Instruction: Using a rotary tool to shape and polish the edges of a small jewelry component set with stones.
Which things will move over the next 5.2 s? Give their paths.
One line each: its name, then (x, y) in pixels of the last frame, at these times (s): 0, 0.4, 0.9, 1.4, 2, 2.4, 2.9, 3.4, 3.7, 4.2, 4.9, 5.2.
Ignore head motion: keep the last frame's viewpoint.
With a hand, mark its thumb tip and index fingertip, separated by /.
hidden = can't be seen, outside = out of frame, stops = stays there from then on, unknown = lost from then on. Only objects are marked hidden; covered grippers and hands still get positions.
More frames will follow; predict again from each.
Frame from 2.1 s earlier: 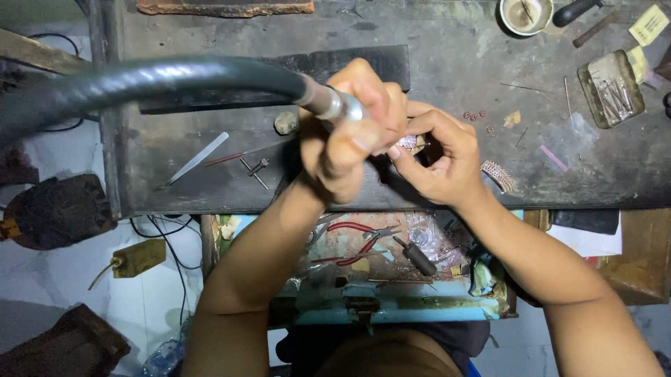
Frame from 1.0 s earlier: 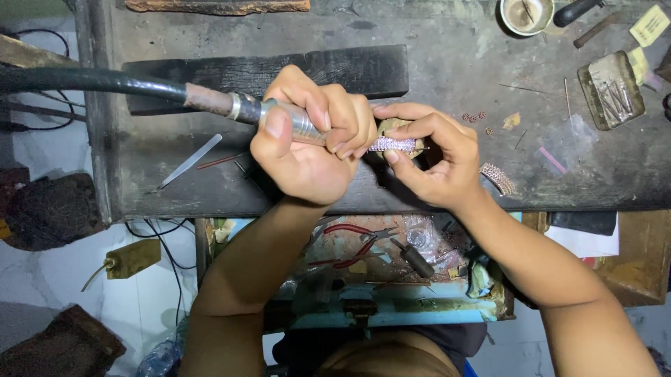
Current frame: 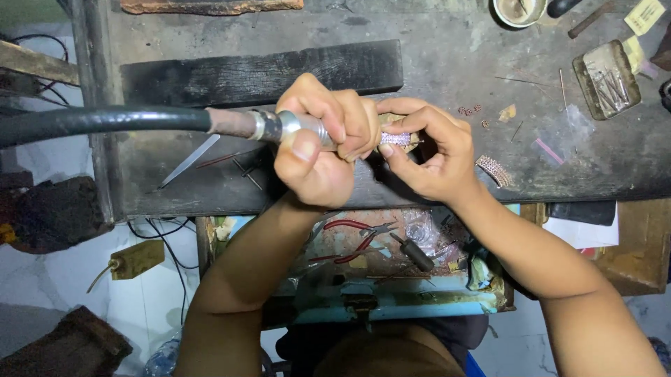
silver rotary tool handpiece with black flex shaft: (306, 129) (349, 159) (193, 142) (241, 140) (294, 152) (304, 134) (303, 128) (317, 123) (352, 132) (341, 125) (308, 129) (313, 131)
curved stone-set jewelry piece: (393, 138) (405, 141) (385, 140) (374, 130) (382, 143) (385, 141) stops
small wooden support block: (399, 134) (411, 143) (392, 138) (394, 141) (404, 146) stops
left hand: (314, 135)/(335, 132) (388, 181)/(381, 166) (157, 145)/(240, 133) (222, 142)/(279, 134) (295, 170)/(327, 153) (312, 136)/(333, 141) (310, 129)/(333, 133) (338, 128)/(349, 131) (382, 149)/(379, 141) (368, 137)/(372, 134) (313, 125)/(339, 131) (320, 132)/(341, 135)
right hand: (383, 144)/(390, 131) (376, 141)/(397, 140) (395, 137)/(385, 132) (353, 137)/(373, 112) (381, 148)/(376, 134) (376, 148)/(380, 135) (374, 148)/(384, 133) (374, 149)/(384, 133) (377, 160)/(391, 142) (374, 152)/(388, 135) stops

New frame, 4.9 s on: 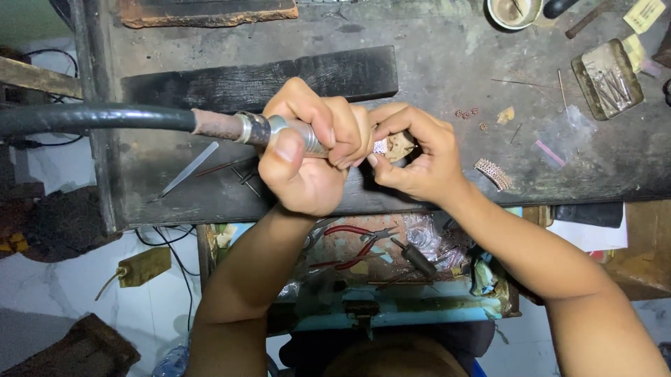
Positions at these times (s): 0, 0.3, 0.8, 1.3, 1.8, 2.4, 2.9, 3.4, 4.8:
silver rotary tool handpiece with black flex shaft: (294, 136) (299, 139) (357, 162) (306, 139) (312, 140) (342, 149) (333, 152) (298, 141) (308, 123)
left hand: (296, 133)/(326, 138) (304, 139)/(328, 142) (394, 182)/(379, 164) (307, 144)/(337, 141) (317, 144)/(341, 143) (365, 165)/(370, 151) (351, 166)/(367, 161) (283, 153)/(334, 149) (300, 120)/(337, 128)
right hand: (367, 155)/(379, 138) (368, 156)/(380, 139) (384, 183)/(392, 150) (369, 155)/(380, 139) (368, 157)/(379, 138) (367, 162)/(385, 144) (359, 152)/(383, 144) (360, 154)/(378, 143) (365, 157)/(375, 138)

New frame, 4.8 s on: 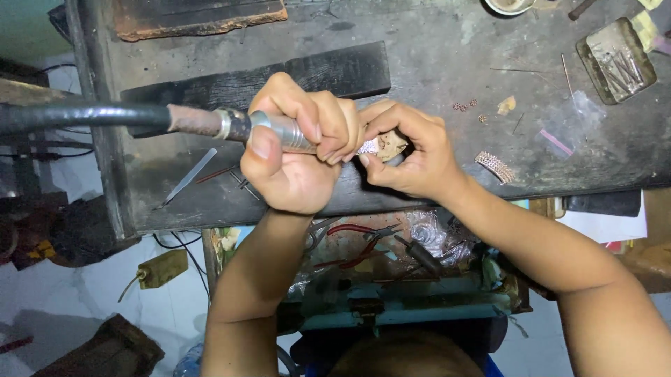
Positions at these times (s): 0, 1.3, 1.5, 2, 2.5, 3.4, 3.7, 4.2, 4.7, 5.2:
silver rotary tool handpiece with black flex shaft: (281, 132) (313, 138) (325, 154) (365, 182) (255, 133) (279, 136) (303, 130) (355, 152) (274, 147) (278, 147)
small wooden support block: (389, 146) (392, 145) (393, 145) (406, 143) (390, 147) stops
left hand: (270, 131)/(314, 134) (330, 153)/(345, 139) (354, 170)/(356, 149) (414, 226)/(396, 180) (225, 134)/(286, 136) (268, 137)/(311, 137) (315, 142)/(336, 136) (386, 172)/(380, 155) (265, 154)/(305, 148) (275, 153)/(313, 148)
right hand: (356, 158)/(366, 138) (362, 157)/(372, 139) (361, 159)/(376, 143) (353, 156)/(379, 144) (357, 158)/(365, 140) (358, 159)/(364, 142) (359, 158)/(368, 142) (361, 170)/(393, 159) (358, 157)/(367, 140) (359, 157)/(368, 139)

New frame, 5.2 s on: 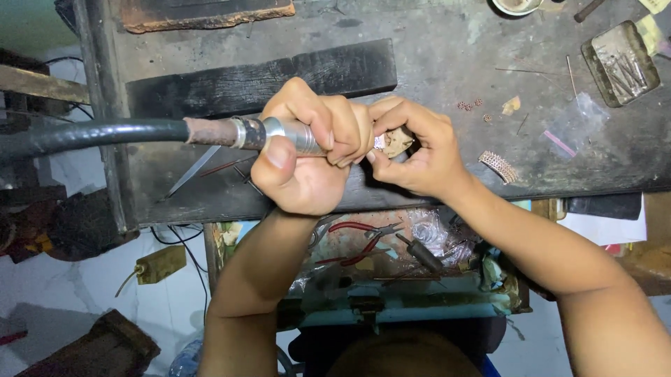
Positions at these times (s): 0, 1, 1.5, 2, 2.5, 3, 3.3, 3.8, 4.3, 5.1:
silver rotary tool handpiece with black flex shaft: (291, 137) (336, 155) (321, 148) (317, 152) (315, 145) (351, 127) (362, 151) (325, 138) (305, 102) (311, 105)
left hand: (290, 142)/(325, 140) (357, 175)/(364, 153) (334, 168)/(358, 157) (325, 166)/(351, 154) (321, 155)/(351, 153) (379, 145)/(376, 134) (397, 172)/(387, 154) (339, 153)/(357, 141) (285, 95)/(335, 105) (300, 103)/(339, 110)
right hand: (365, 153)/(375, 135) (365, 161)/(382, 136) (360, 150)/(380, 144) (366, 147)/(382, 142) (362, 147)/(382, 143) (365, 158)/(383, 148) (360, 164)/(394, 154) (370, 155)/(381, 140) (362, 153)/(371, 136) (362, 150)/(367, 142)

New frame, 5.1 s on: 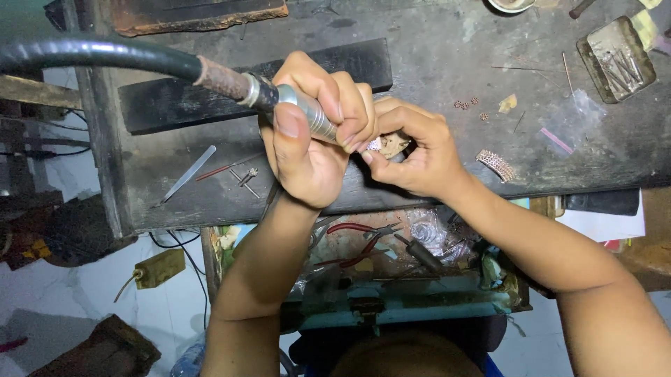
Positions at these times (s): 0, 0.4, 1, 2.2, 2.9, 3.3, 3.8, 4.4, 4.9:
silver rotary tool handpiece with black flex shaft: (304, 110) (351, 152) (328, 143) (276, 129) (370, 139) (271, 154) (275, 141) (284, 145) (355, 156)
left hand: (292, 108)/(333, 114) (381, 176)/(373, 152) (347, 163)/(367, 152) (262, 129)/(308, 130) (403, 160)/(386, 148) (262, 164)/(308, 152) (266, 144)/(309, 142) (283, 152)/(319, 144) (399, 173)/(379, 162)
right hand: (358, 152)/(363, 144) (354, 168)/(389, 152) (357, 154)/(382, 145) (357, 156)/(367, 138) (365, 149)/(397, 155) (356, 157)/(369, 138) (356, 155)/(366, 136) (357, 158)/(368, 136) (355, 160)/(394, 156)

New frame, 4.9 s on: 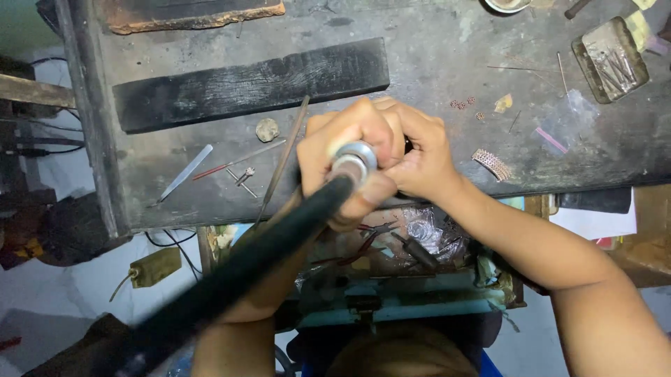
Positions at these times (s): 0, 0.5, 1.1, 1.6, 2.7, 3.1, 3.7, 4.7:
silver rotary tool handpiece with black flex shaft: (354, 158) (288, 146) (220, 159) (223, 159) (271, 155) (273, 151) (325, 147) (227, 136)
curved stone-set jewelry piece: (372, 145) (373, 145) (361, 142) (372, 147) (388, 140) (388, 140) (399, 137) (387, 142)
small wooden support block: (388, 145) (388, 145) (378, 146) (369, 142) (380, 132) (381, 132) (397, 142) (375, 131)
left hand: (397, 175)/(378, 164) (284, 155)/(321, 144) (193, 175)/(257, 148) (204, 169)/(262, 149) (266, 161)/(307, 154) (271, 157)/(308, 150) (350, 155)/(361, 147) (200, 136)/(271, 135)
right hand: (353, 161)/(392, 156) (354, 156)/(367, 139) (353, 154)/(389, 158) (343, 170)/(363, 136) (372, 149)/(376, 134) stops

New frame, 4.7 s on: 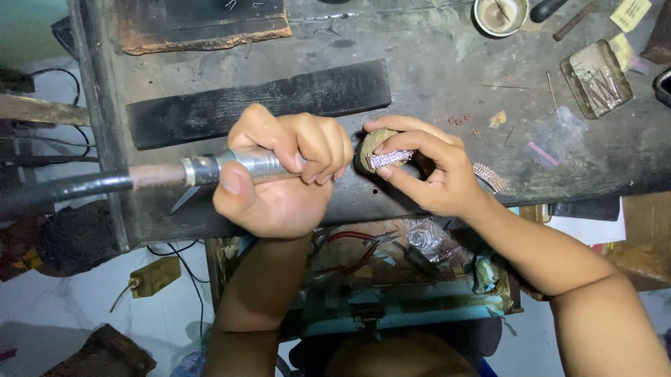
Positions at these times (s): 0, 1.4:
silver rotary tool handpiece with black flex shaft: (256, 164) (310, 182)
left hand: (235, 167)/(292, 161) (319, 188)/(340, 182)

